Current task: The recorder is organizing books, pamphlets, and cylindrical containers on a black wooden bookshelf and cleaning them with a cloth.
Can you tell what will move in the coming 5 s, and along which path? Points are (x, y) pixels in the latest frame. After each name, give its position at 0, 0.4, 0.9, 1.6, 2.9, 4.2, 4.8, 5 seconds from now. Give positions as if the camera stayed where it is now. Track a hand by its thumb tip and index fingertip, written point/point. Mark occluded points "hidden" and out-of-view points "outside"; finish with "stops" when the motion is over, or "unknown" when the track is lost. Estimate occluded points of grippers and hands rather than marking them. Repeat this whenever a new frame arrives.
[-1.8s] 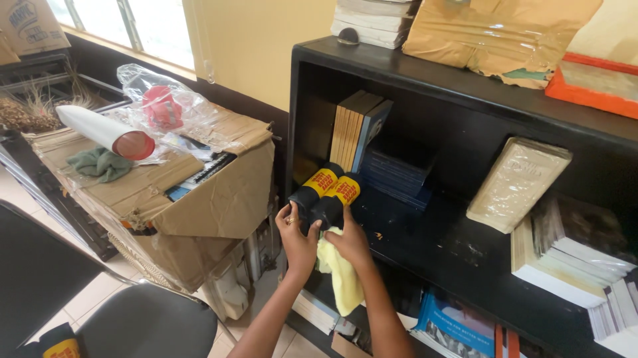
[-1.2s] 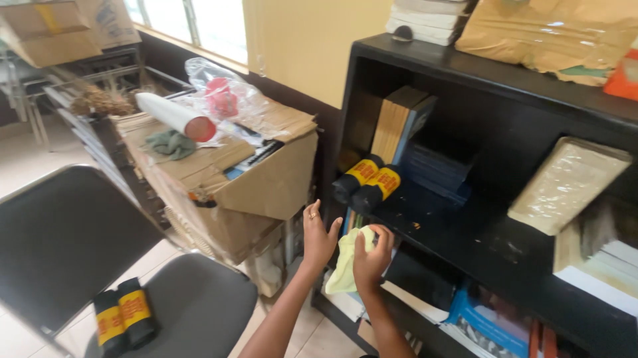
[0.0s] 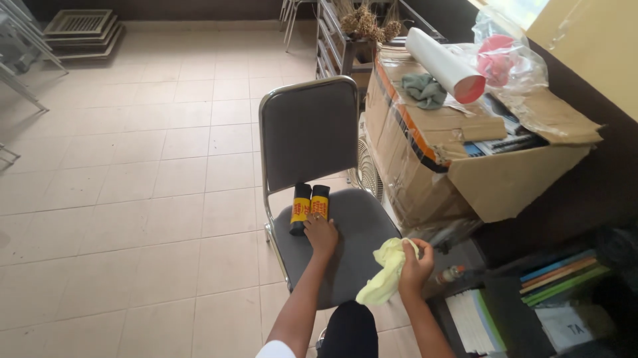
yellow cloth: (385, 271) (368, 269) (367, 269) (409, 268) (488, 352) (521, 354) outside outside
black bag roll with yellow label: (319, 205) (320, 203) (337, 217) hidden (547, 337) (528, 344) (504, 304) (515, 313)
left hand: (333, 220)/(317, 216) (325, 219)/(312, 211) (343, 237)/(326, 225) (409, 286)/(404, 269) (469, 316)/(475, 309) (477, 331)/(482, 310) (447, 274)/(457, 267) (454, 276)/(471, 275)
right hand: (407, 239)/(412, 241) (389, 239)/(392, 239) (389, 241)/(391, 242) (405, 269)/(419, 242) (486, 352)/(523, 344) (534, 351)/(583, 332) outside outside/(466, 355)

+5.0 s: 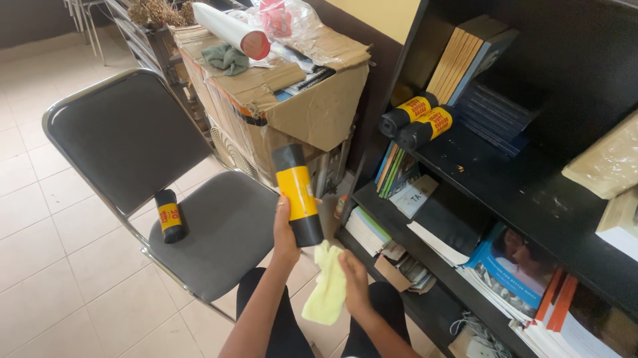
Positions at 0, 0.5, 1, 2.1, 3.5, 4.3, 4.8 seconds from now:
yellow cloth: (326, 285) (346, 288) (358, 282) (406, 199) (441, 185) (429, 199) (341, 209)
black bag roll with yellow label: (297, 195) (335, 206) (362, 197) (436, 139) (442, 137) (445, 133) (445, 133)
left hand: (284, 198)/(300, 191) (326, 209)/(344, 206) (362, 212)/(374, 204) (402, 171)/(403, 154) (415, 164)/(394, 135) (363, 169)/(352, 147) (255, 191)/(246, 184)
right hand: (339, 259)/(335, 253) (352, 245)/(340, 238) (363, 246)/(355, 232) (420, 163)/(412, 168) (452, 155)/(450, 142) (458, 186)/(454, 185) (345, 197)/(351, 192)

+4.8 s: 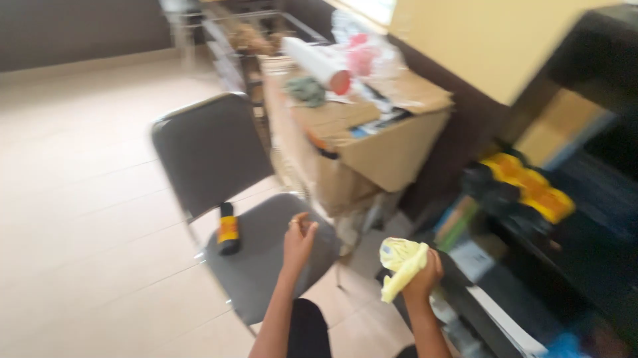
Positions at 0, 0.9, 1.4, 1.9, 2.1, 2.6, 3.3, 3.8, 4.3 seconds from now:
yellow cloth: (402, 264) (290, 249) (292, 248) (292, 247) (317, 248) (410, 248) (430, 286) (440, 287) (407, 282)
black bag roll with yellow label: (228, 229) (223, 227) (233, 231) (277, 217) (300, 232) (380, 298) (408, 312) (411, 324) (388, 298)
left hand: (315, 224)/(307, 215) (243, 236)/(215, 238) (252, 244)/(230, 241) (288, 249)/(274, 232) (319, 273)/(295, 239) (377, 323)/(367, 278) (389, 305)/(397, 296) (393, 307)/(403, 301) (373, 276)/(383, 263)
right hand: (408, 252)/(416, 247) (307, 231)/(292, 231) (308, 227)/(294, 228) (279, 245)/(311, 214) (303, 238)/(345, 211) (412, 231)/(408, 223) (428, 264)/(426, 250) (436, 270)/(433, 250) (402, 273)/(427, 251)

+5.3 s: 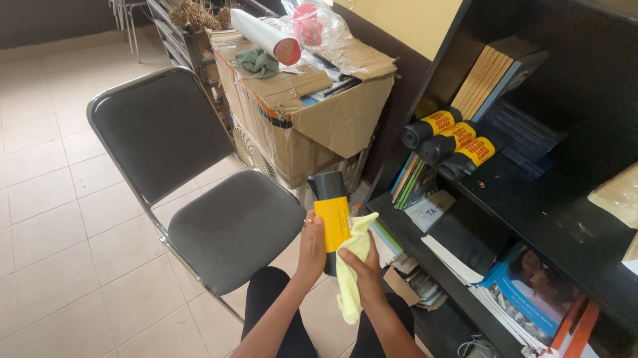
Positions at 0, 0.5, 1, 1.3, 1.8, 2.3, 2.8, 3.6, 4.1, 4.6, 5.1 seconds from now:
yellow cloth: (353, 261) (341, 265) (351, 236) (365, 209) (388, 260) (394, 304) (434, 285) (472, 230) (488, 230) (477, 212) (475, 213)
black bag roll with yellow label: (333, 221) (327, 216) (333, 239) (339, 246) (339, 229) (378, 222) (462, 198) (499, 162) (489, 167) (480, 166) (480, 168)
left hand: (317, 219)/(327, 216) (333, 226)/(323, 209) (322, 231)/(337, 221) (331, 236)/(344, 233) (321, 216)/(346, 217) (355, 206)/(386, 216) (438, 200)/(440, 198) (464, 196)/(462, 173) (459, 186)/(443, 166) (449, 155)/(406, 127) (449, 154)/(408, 130)
right hand: (341, 252)/(353, 224) (341, 253)/(350, 238) (340, 229)/(363, 200) (362, 199)/(366, 189) (393, 229)/(394, 209) (392, 266)/(377, 248) (436, 244)/(429, 233) (476, 183)/(469, 202) (489, 187)/(492, 187) (474, 174)/(497, 172) (477, 175)/(497, 171)

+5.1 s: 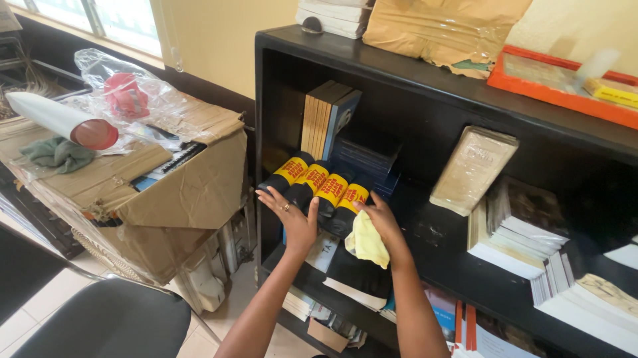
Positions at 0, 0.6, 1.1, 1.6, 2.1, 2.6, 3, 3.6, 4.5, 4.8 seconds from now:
yellow cloth: (366, 240) (364, 248) (370, 258) (392, 237) (442, 287) outside (445, 349) (314, 295) (260, 317) (260, 301)
left hand: (317, 199)/(269, 188) (324, 224)/(287, 200) (335, 255)/(312, 227) (351, 277)/(339, 246) (352, 282)/(344, 253) (378, 297)/(375, 272) (409, 339)/(406, 317) (294, 289)/(292, 284) (229, 287)/(238, 276) (201, 292)/(187, 261)
right hand: (354, 204)/(370, 192) (375, 210)/(379, 206) (391, 230)/(402, 222) (381, 216)/(393, 206) (435, 263)/(452, 252) (476, 326)/(488, 315) (483, 331)/(457, 312) (364, 279)/(354, 275) (268, 286)/(265, 276) (312, 255)/(311, 247)

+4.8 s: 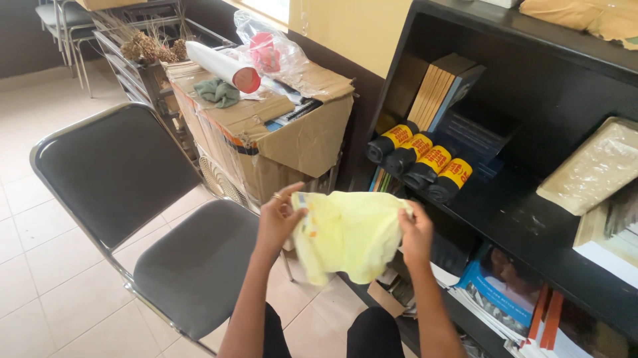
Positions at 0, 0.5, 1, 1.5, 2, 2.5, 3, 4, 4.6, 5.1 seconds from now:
yellow cloth: (349, 234) (340, 219) (352, 252) (354, 258) (336, 248) (359, 232) (358, 240) (468, 238) (511, 237) (501, 225)
left hand: (306, 211)/(301, 184) (247, 188)/(242, 188) (224, 221)/(219, 222) (356, 215)/(352, 206) (328, 193)/(326, 196) (305, 190)/(329, 197) (331, 228)/(320, 210) (425, 201)/(418, 188) (485, 222)/(490, 201) (493, 242)/(498, 219)
right hand: (399, 210)/(398, 203) (439, 206)/(442, 199) (465, 225)/(457, 217) (365, 212)/(366, 200) (355, 261)/(359, 238) (413, 232)/(392, 223) (401, 239)/(402, 231) (513, 260)/(541, 235) (532, 262)/(557, 249) (502, 248)/(522, 240)

